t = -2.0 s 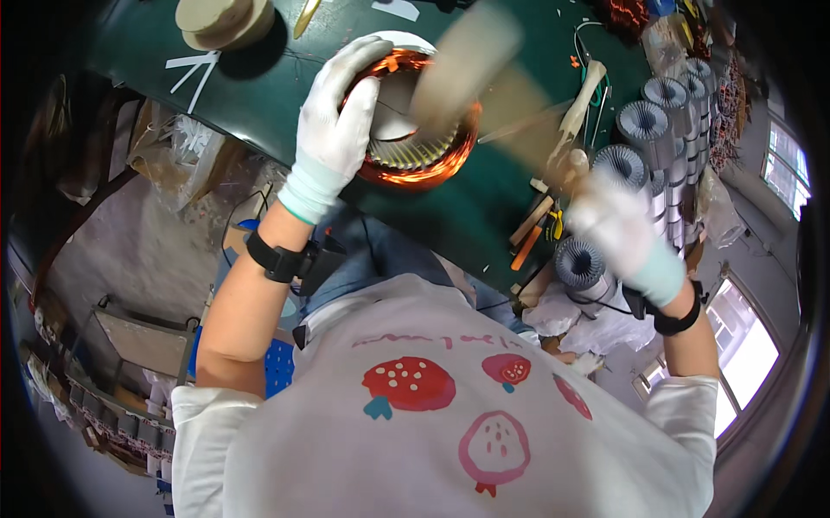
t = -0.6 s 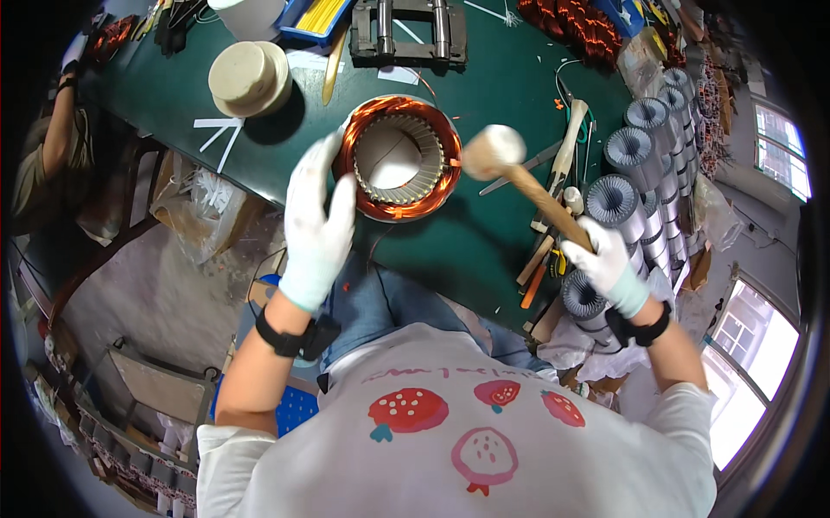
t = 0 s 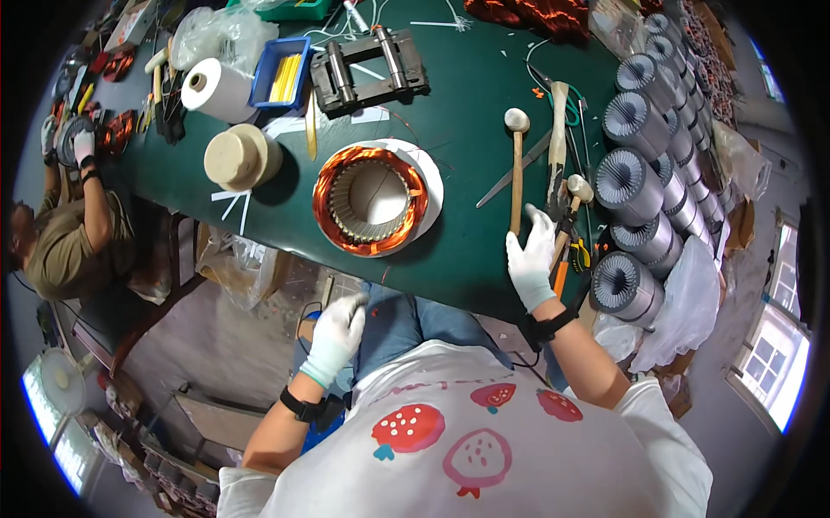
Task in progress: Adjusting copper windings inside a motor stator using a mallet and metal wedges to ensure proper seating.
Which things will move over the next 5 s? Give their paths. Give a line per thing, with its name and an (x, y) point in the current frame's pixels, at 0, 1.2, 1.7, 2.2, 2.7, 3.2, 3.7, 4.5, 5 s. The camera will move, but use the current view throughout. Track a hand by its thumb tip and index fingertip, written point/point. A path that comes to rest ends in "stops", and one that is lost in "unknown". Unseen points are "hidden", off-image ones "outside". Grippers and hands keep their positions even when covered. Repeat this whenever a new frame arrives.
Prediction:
motor stator with copper windings: (371, 199) (371, 199) (371, 199) (371, 199) (371, 199) (371, 199) (368, 152) (383, 214) (392, 222)
white round base disc: (425, 188) (425, 188) (425, 188) (425, 188) (425, 188) (425, 188) (401, 195) (387, 246) (392, 227)
blue plastic stool: (311, 339) (336, 358) (326, 336) hidden hidden hidden hidden hidden hidden
left hand: (362, 311)/(364, 300) (330, 327)/(331, 315) (340, 309)/(340, 309) (300, 236)/(302, 233) (252, 191)/(236, 182) (252, 188)/(242, 170) (318, 123)/(339, 115) (347, 157)/(367, 153) (320, 202)/(331, 190)
right hand: (513, 235)/(530, 206) (485, 257)/(492, 235) (483, 250)/(489, 230) (460, 235)/(457, 214) (445, 297)/(451, 282) (439, 287)/(447, 270) (443, 275)/(454, 246) (435, 211)/(440, 193) (452, 249)/(454, 227)

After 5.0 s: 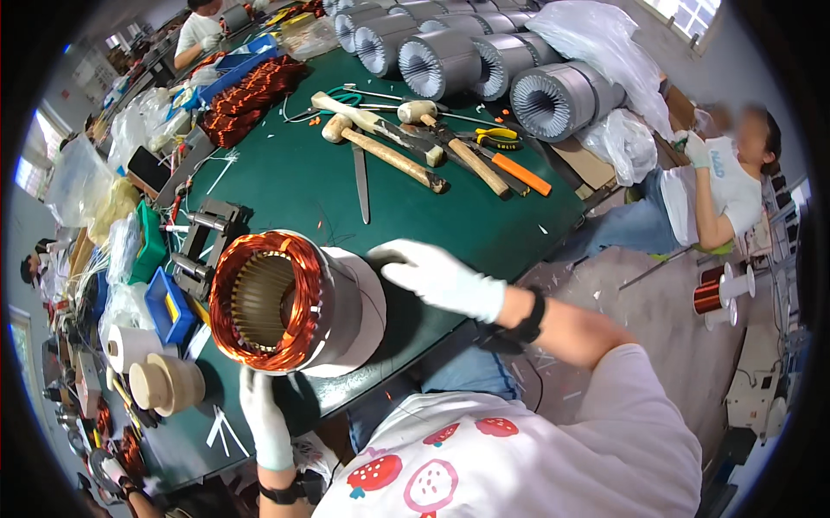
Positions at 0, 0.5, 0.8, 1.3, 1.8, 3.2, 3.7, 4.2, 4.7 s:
long thin metal rod: (415, 104) (398, 102) (426, 97) (479, 160) (467, 201) (414, 224) (381, 214) (517, 217) (453, 250)
white insulation paper strip: hidden hidden hidden hidden hidden hidden hidden (440, 312) (430, 349)
left hand: (264, 369)/(267, 353) (289, 400)/(278, 380) (290, 393)/(281, 376) (297, 391)/(284, 374) (182, 381)/(134, 381) (220, 384)/(210, 377) (241, 396)/(226, 387) (415, 323)/(400, 304) (423, 355)/(411, 327)
right hand: (387, 271)/(371, 258) (457, 114)/(456, 110) (484, 119)/(475, 106) (502, 203)/(492, 196) (474, 223)/(467, 213) (463, 243)/(457, 236) (453, 246)/(445, 253) (469, 296)/(459, 297) (429, 316)/(420, 318)

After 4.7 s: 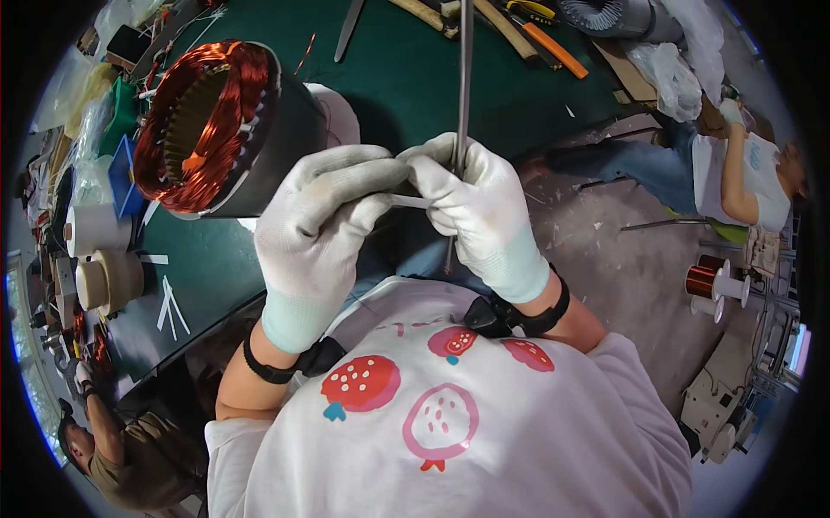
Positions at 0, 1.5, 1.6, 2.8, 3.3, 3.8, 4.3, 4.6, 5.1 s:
long thin metal rod: (463, 110) (447, 120) (436, 123) (459, 140) (399, 113) (339, 91) (368, 182) (343, 177) (358, 113)
white insulation paper strip: (409, 201) (284, 122) (289, 118) (230, 47) (220, 71) (162, 67) (269, 188) (282, 172) (325, 151)
left hand: (396, 204)/(387, 160) (266, 153)/(248, 137) (269, 153)/(252, 134) (212, 39)/(215, 38) (218, 62)/(210, 65) (139, 106)/(136, 96) (247, 211)/(234, 210) (258, 210)/(250, 205) (301, 158)/(302, 145)
right hand: (415, 155)/(403, 160) (552, 165)/(523, 130) (549, 167)/(519, 132) (541, 167)/(522, 137) (386, 150)/(409, 162) (389, 94)/(391, 101) (472, 210)/(415, 173) (469, 204)/(389, 169) (418, 133)/(360, 108)

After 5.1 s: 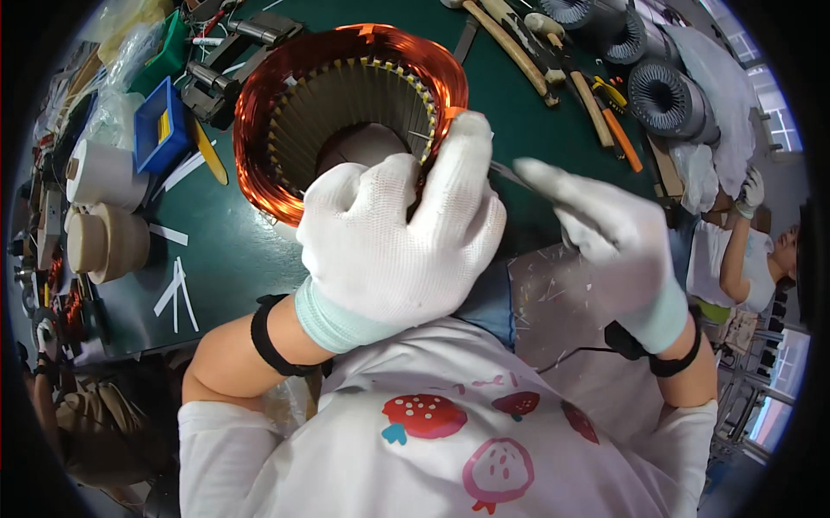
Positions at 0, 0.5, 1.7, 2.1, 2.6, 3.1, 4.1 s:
motor stator with copper windings: (350, 124) (342, 137) (344, 126) (352, 125) (335, 144) (350, 150) (352, 133)
long thin metal rod: (508, 174) (500, 171) (478, 253) (488, 200) (494, 196) (600, 218) (555, 225)
white insulation paper strip: (454, 193) (484, 186) (397, 220) (474, 174) (455, 182) (436, 197) (390, 236)
left hand: (436, 195)/(460, 189) (373, 56)/(394, 27) (348, 246)/(369, 237) (421, 211)/(443, 196) (433, 34)/outside (385, 91)/(413, 60) (340, 264)/(353, 253)
right hand: (554, 214)/(519, 174) (537, 205)/(525, 207) (564, 300)/(536, 259) (558, 255)/(525, 208) (536, 231)/(516, 227) (520, 237)/(507, 234) (591, 263)/(574, 226)

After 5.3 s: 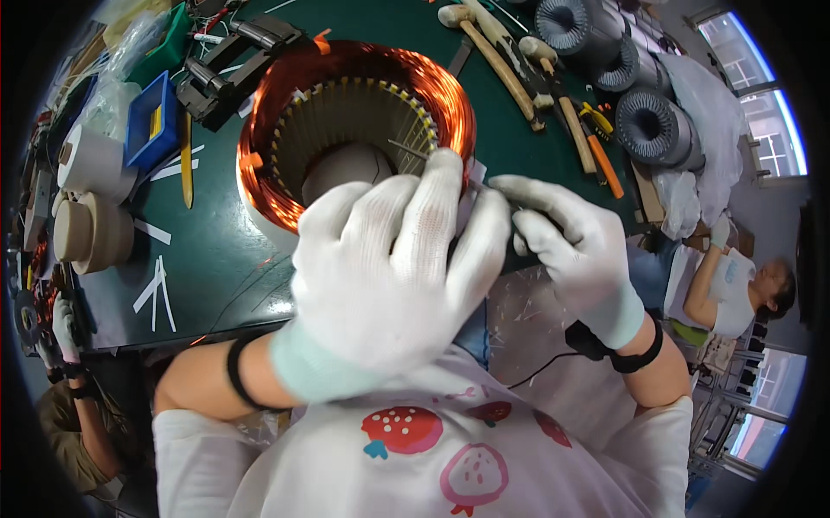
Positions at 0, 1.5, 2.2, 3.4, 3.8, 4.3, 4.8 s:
motor stator with copper windings: (355, 140) (358, 149) (370, 126) (334, 153) (359, 133) (356, 139) (347, 125)
long thin metal rod: (486, 189) (506, 268) (499, 225) (455, 205) (509, 247) (484, 260) (488, 203)
white insulation paper strip: (473, 181) (369, 246) (474, 186) (431, 204) (410, 217) (422, 214) (454, 172)
left hand: (437, 242)/(484, 193) (315, 276)/(334, 249) (423, 218)/(446, 199) (374, 51)/(392, 14) (359, 241)/(381, 227) (362, 250)/(400, 230) (423, 203)/(437, 191)
right hand: (525, 217)/(501, 189) (552, 305)/(533, 277) (541, 269)/(513, 223) (489, 236)/(479, 233) (568, 287)/(552, 261) (576, 330)/(549, 286) (546, 245)/(516, 204)

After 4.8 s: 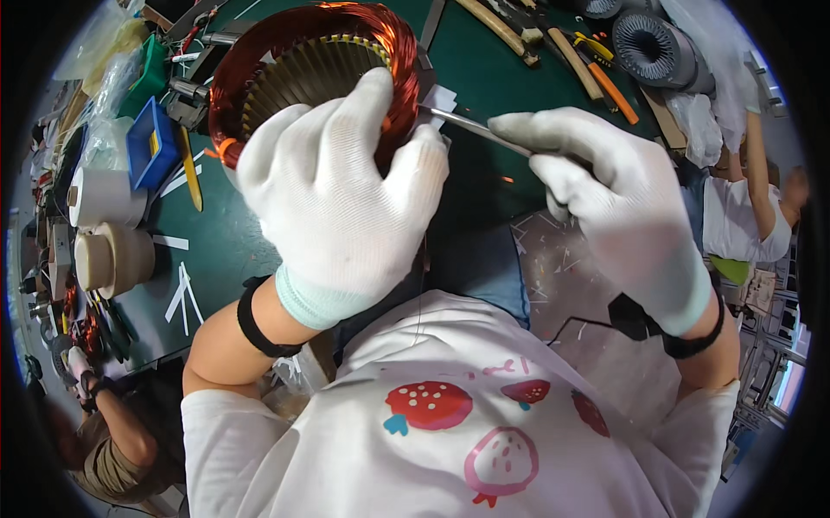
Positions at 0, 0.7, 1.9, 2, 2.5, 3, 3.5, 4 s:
motor stator with copper windings: (318, 84) (350, 115) (332, 85) (331, 79) (321, 80) (329, 101) (324, 66) (326, 82)
long thin metal rod: (482, 132) (511, 168) (483, 166) (485, 146) (463, 121) (458, 151) (482, 131) (578, 249)
white insulation paper strip: (437, 106) (492, 171) (423, 134) (432, 119) (443, 98) (445, 162) (438, 95) (401, 145)
left hand: (414, 145)/(421, 126) (361, 22)/outside (364, 188)/(391, 153) (379, 175)/(408, 138) (401, 164)/(413, 117) (366, 26)/(381, 5) (404, 151)/(417, 106) (357, 184)/(366, 162)
right hand: (555, 167)/(513, 128) (532, 184)/(504, 162) (599, 233)/(551, 178) (605, 227)/(555, 162) (527, 156)/(479, 118) (514, 187)/(476, 148) (583, 207)/(531, 159) (625, 337)/(605, 328)

